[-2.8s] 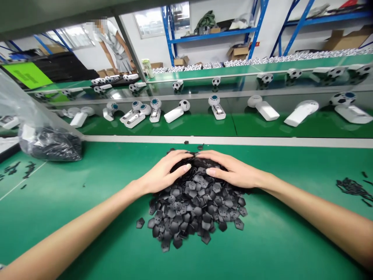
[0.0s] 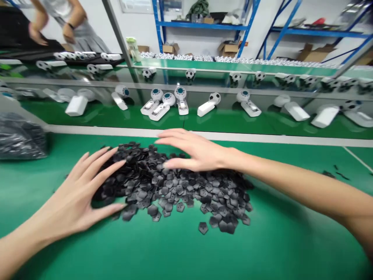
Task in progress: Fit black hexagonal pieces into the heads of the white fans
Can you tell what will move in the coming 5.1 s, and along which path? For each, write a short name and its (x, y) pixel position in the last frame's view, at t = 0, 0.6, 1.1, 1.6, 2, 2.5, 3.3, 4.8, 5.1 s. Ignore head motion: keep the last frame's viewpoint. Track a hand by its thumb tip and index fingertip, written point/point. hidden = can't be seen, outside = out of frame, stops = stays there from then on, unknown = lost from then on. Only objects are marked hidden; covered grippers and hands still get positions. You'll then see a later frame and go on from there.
pile of black hexagonal pieces: (172, 185) (184, 166) (130, 172) (136, 172) (144, 174) (130, 169) (128, 170) (135, 165) (138, 168)
right hand: (162, 173)/(152, 149) (192, 205)/(178, 206) (180, 216)/(179, 204) (184, 180)/(179, 177) (159, 160)/(161, 152) (179, 180)/(180, 184) (182, 182)/(183, 155) (182, 185)/(180, 154) (180, 162)/(181, 144)

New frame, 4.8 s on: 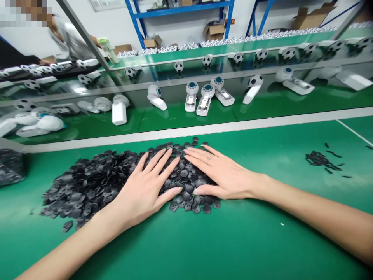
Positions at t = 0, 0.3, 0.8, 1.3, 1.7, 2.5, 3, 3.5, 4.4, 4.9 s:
pile of black hexagonal pieces: (131, 183) (139, 184) (156, 186) (157, 183) (133, 183) (119, 182) (106, 185) (105, 185) (102, 187) (118, 182)
left hand: (179, 188)/(179, 158) (169, 194)/(174, 167) (128, 220)/(141, 200) (97, 203)/(113, 188) (113, 232)/(133, 213) (105, 192)/(112, 187) (163, 191)/(170, 165) (168, 200)/(172, 163) (163, 195)/(171, 165) (160, 105)/(153, 100)
right hand: (193, 198)/(183, 158) (186, 170)/(182, 145) (127, 170)/(130, 150) (96, 168)/(89, 163) (92, 159)/(90, 154) (110, 151)/(106, 149) (169, 162)/(163, 151) (173, 164)/(172, 155) (179, 148)/(178, 149) (180, 139)/(179, 140)

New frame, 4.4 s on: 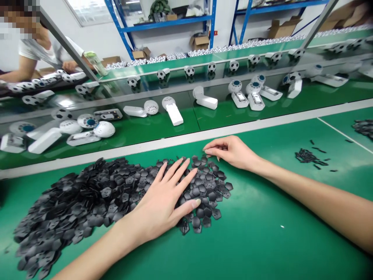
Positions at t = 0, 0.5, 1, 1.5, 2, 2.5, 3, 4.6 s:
pile of black hexagonal pieces: (122, 202) (138, 195) stops
white soccer-ball fan: (173, 111) (173, 111) (185, 104) (129, 126) (144, 130) (145, 129) (139, 134) (163, 161)
left hand: (197, 205)/(199, 171) (177, 110)/(167, 107) (189, 84)/(187, 89) (140, 103)/(133, 107) (156, 118)/(146, 113) (144, 118)/(151, 112) (162, 127)/(148, 117) (161, 121)/(160, 128)
right hand: (206, 152)/(202, 154) (206, 143)/(203, 145) (203, 147)/(198, 142) (179, 124)/(180, 125) (155, 120)/(169, 126) (153, 124)/(166, 132) (152, 131)/(157, 135) (163, 140)/(164, 143)

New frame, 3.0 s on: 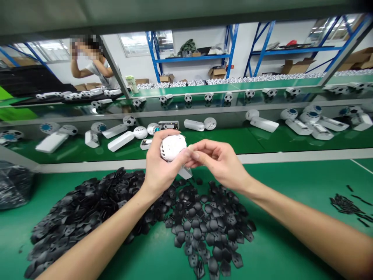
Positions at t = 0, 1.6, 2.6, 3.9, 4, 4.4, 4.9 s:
white soccer-ball fan: (176, 152) (191, 182) hidden hidden hidden (157, 151) (156, 154)
left hand: (191, 147)/(180, 136) (190, 140)/(186, 146) unknown
right hand: (187, 151)/(186, 154) (192, 160)/(192, 162) unknown

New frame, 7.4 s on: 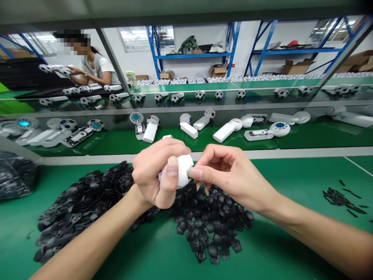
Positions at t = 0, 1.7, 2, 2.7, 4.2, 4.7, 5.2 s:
white soccer-ball fan: (181, 170) (147, 149) (136, 151) (171, 131) (168, 125) (164, 131) (175, 119)
left hand: (176, 163)/(193, 163) (167, 116)/(158, 136) (170, 118)/(154, 146) (187, 136)/(184, 123) (191, 138)/(182, 130) (163, 114)/(167, 114) (178, 128)/(169, 121)
right hand: (180, 183)/(200, 179) (191, 174)/(195, 178) (207, 181)/(205, 197) (206, 139)/(211, 141) (199, 185)/(198, 184) (204, 182)/(207, 188) (191, 161)/(190, 162)

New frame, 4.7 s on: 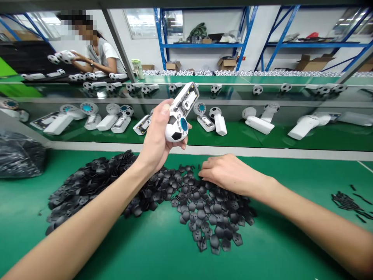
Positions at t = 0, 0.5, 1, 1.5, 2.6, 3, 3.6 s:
white soccer-ball fan: (180, 115) (198, 99) (240, 116) (252, 136) (212, 118) (237, 121) (237, 121)
white soccer-ball fan: (203, 118) (203, 118) (203, 118) (203, 118) (235, 116) (238, 125) hidden
white soccer-ball fan: (109, 117) (109, 117) (109, 117) (109, 117) (109, 117) (149, 116) (156, 105)
left hand: (172, 102)/(175, 103) (188, 118)/(177, 111) (197, 139)/(192, 120) (212, 160)/(213, 131) (201, 121)/(202, 120) (170, 110)/(166, 107) (164, 102)/(164, 103)
right hand: (207, 175)/(210, 181) (197, 153)/(196, 154) (195, 162)/(206, 157) (200, 180)/(197, 161) (234, 130)/(236, 122) (247, 134)/(248, 128) unknown

